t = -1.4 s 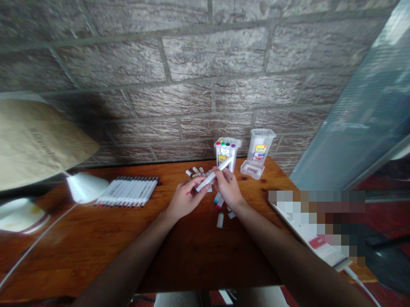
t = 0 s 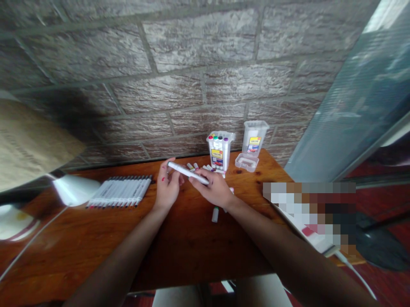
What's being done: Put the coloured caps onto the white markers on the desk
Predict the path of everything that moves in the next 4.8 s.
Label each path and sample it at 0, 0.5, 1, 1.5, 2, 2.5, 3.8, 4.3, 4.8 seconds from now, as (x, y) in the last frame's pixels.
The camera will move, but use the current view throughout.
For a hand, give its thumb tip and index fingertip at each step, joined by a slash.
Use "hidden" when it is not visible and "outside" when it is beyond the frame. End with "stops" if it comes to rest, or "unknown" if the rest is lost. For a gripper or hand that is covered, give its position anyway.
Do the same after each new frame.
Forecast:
white marker with teal-ended cap: (189, 173) (190, 171) (184, 169) (186, 169) (180, 167) (181, 167) (202, 187) stops
left hand: (181, 169)/(176, 159) (181, 165)/(184, 157) (181, 165)/(183, 170) (188, 169)/(184, 164) (182, 165)/(184, 160) (181, 165)/(186, 162) (203, 184)/(205, 180) (205, 187)/(208, 183) (204, 189)/(208, 183)
right hand: (191, 179)/(190, 181) (192, 179)/(194, 187) (192, 179)/(193, 183) (190, 184)/(192, 184) (190, 183)/(190, 184) (187, 187)/(189, 189) (204, 163)/(203, 163) (200, 165)/(199, 169) (199, 166)/(197, 170)

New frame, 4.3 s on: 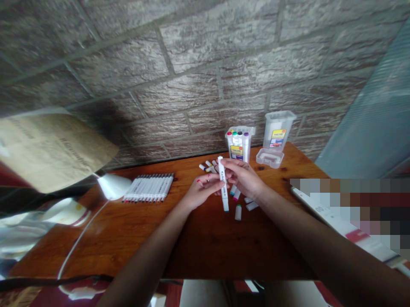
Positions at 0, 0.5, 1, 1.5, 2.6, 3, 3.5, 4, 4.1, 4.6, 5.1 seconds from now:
white marker with teal-ended cap: (224, 183) (223, 182) (224, 185) (224, 185) (210, 181) (249, 135) (277, 130) (282, 130) (281, 131) (277, 129) (241, 131)
left hand: (226, 183)/(229, 179) (226, 185)/(229, 179) (226, 186)/(229, 180) (227, 186)/(231, 182) (202, 162)/(209, 168) (209, 171)/(219, 184) stops
right hand: (220, 161)/(219, 165) (219, 162)/(217, 167) (220, 162)/(217, 166) (219, 165)/(218, 170) (206, 190)/(205, 184) (239, 145)/(242, 140) (267, 130)/(268, 124) (268, 129)/(265, 134) (267, 128)/(266, 134) (263, 130)/(267, 135) (239, 124)/(243, 127)

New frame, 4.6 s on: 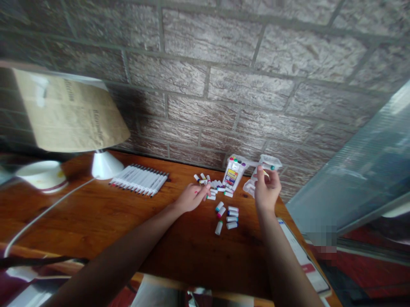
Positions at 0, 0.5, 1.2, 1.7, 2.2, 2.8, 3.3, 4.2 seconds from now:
white marker with teal-ended cap: (269, 171) (241, 162) (237, 170) hidden hidden hidden hidden hidden
white marker with dark tip: (160, 184) (160, 184) (160, 184) (160, 184) (160, 184) (160, 184) (169, 188) (206, 196)
left hand: (210, 186)/(210, 200) (207, 185)/(209, 199) (206, 184)/(208, 197) (206, 183)/(208, 197) (206, 186)/(202, 199) (193, 182)/(186, 175) (190, 185)/(188, 182) (213, 187)/(209, 194)
right hand: (259, 169)/(260, 173) (242, 156)/(244, 159) (242, 156)/(240, 157) (243, 149)/(240, 153) (202, 190)/(210, 203) (203, 190)/(214, 203) (206, 188)/(214, 202) (213, 184)/(206, 182)

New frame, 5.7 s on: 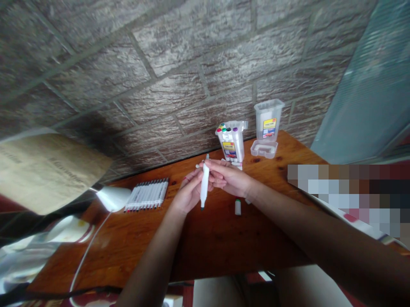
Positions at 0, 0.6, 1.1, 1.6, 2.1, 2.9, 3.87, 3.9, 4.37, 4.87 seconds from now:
right hand: (206, 161)/(201, 170) (209, 159)/(218, 173) (207, 161)/(201, 172) (207, 160)/(200, 169) (204, 166)/(209, 179) (205, 165)/(212, 178) (205, 165)/(204, 172) stops

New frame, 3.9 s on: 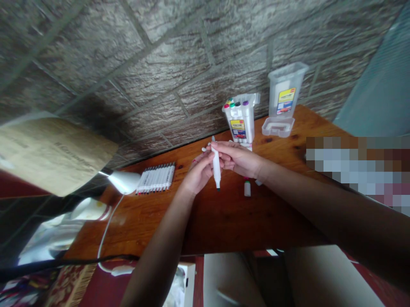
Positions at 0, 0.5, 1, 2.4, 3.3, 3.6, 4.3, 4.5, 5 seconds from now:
white marker with dark tip: (217, 165) (216, 164) (217, 161) (233, 142) (238, 118) stops
white cap with bright green end: hidden hidden hidden (228, 161) (218, 154) (220, 156) (229, 159) (237, 160) (237, 160)
left hand: (216, 153)/(218, 160) (217, 152)/(219, 158) (215, 151)/(220, 154) (229, 167)/(231, 162) (222, 159)/(219, 158) (224, 160)/(221, 158) (230, 165)/(225, 161) (233, 173)/(232, 171) (247, 199)/(251, 194)

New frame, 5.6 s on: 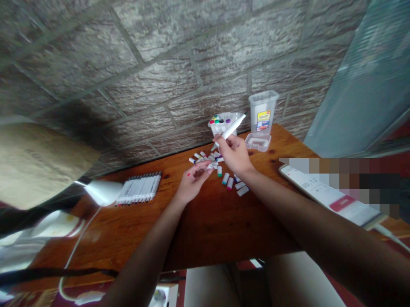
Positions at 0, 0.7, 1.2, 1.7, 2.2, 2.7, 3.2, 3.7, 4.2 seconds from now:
white marker with dark tip: (229, 131) (216, 145) (212, 149) (223, 139) (220, 151) (219, 154) (224, 148) (215, 158) (226, 146)
white cap with olive green end: (213, 165) (203, 165) (202, 165) (203, 164) (203, 165) (203, 165) (202, 164) (203, 168) (202, 164)
right hand: (215, 134)/(216, 145) (205, 155)/(206, 159) (203, 156)/(203, 162) (210, 147)/(208, 147) (204, 153)/(205, 157) (202, 151)/(204, 156) (206, 145)/(210, 155) (199, 159)/(202, 164) (209, 142)/(212, 152)

